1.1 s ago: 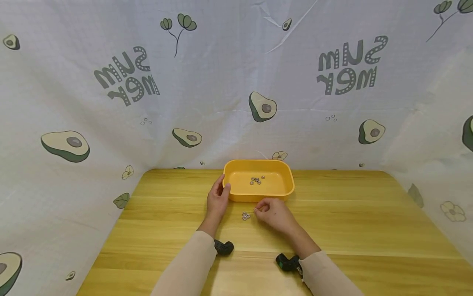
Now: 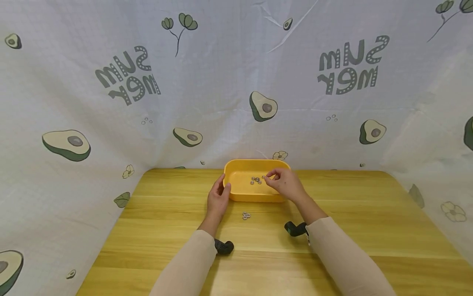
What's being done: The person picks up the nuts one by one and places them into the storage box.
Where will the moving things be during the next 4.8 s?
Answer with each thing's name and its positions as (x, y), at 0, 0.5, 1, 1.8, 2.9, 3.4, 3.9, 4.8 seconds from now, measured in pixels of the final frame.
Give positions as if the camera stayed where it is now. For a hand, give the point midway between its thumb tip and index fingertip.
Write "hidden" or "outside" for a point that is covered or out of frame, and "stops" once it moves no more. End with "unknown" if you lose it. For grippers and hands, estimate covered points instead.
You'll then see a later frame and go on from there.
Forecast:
small silver nut: (248, 215) (248, 215) (248, 215) (248, 215) (248, 215) (248, 215) (248, 216) (250, 206)
right hand: (275, 181) (271, 174) (269, 172) (270, 170) (261, 191) (258, 213) (256, 219) (258, 209)

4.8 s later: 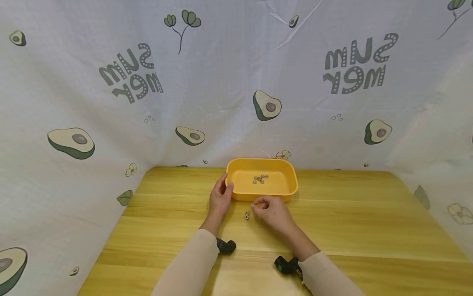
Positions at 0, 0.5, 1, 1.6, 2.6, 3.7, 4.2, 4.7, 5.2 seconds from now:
small silver nut: (253, 206) (255, 180) (253, 168) (256, 171) (256, 173) stops
right hand: (261, 209) (265, 185) (262, 168) (266, 169) (266, 169) (256, 193) (255, 218) stops

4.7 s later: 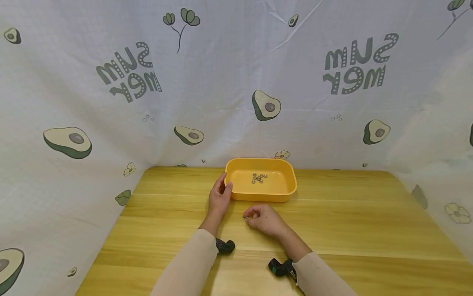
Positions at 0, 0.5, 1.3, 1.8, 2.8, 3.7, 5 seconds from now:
small silver nut: (245, 218) (246, 218) (247, 216) (250, 205) (251, 169) (251, 173) (251, 178)
right hand: (253, 221) (253, 222) (255, 221) (259, 208) (260, 169) (259, 171) (253, 194)

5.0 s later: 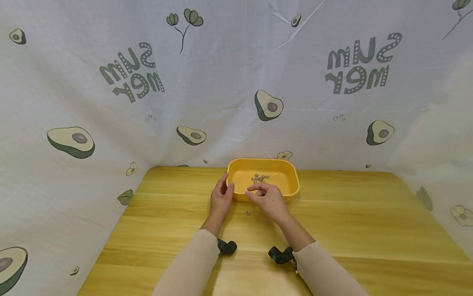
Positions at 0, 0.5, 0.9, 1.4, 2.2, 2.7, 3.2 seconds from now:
small silver nut: (248, 213) (248, 213) (248, 213) (249, 213) (254, 189) (254, 172) (251, 173)
right hand: (255, 194) (255, 213) (256, 215) (256, 217) (263, 192) (262, 172) (259, 173)

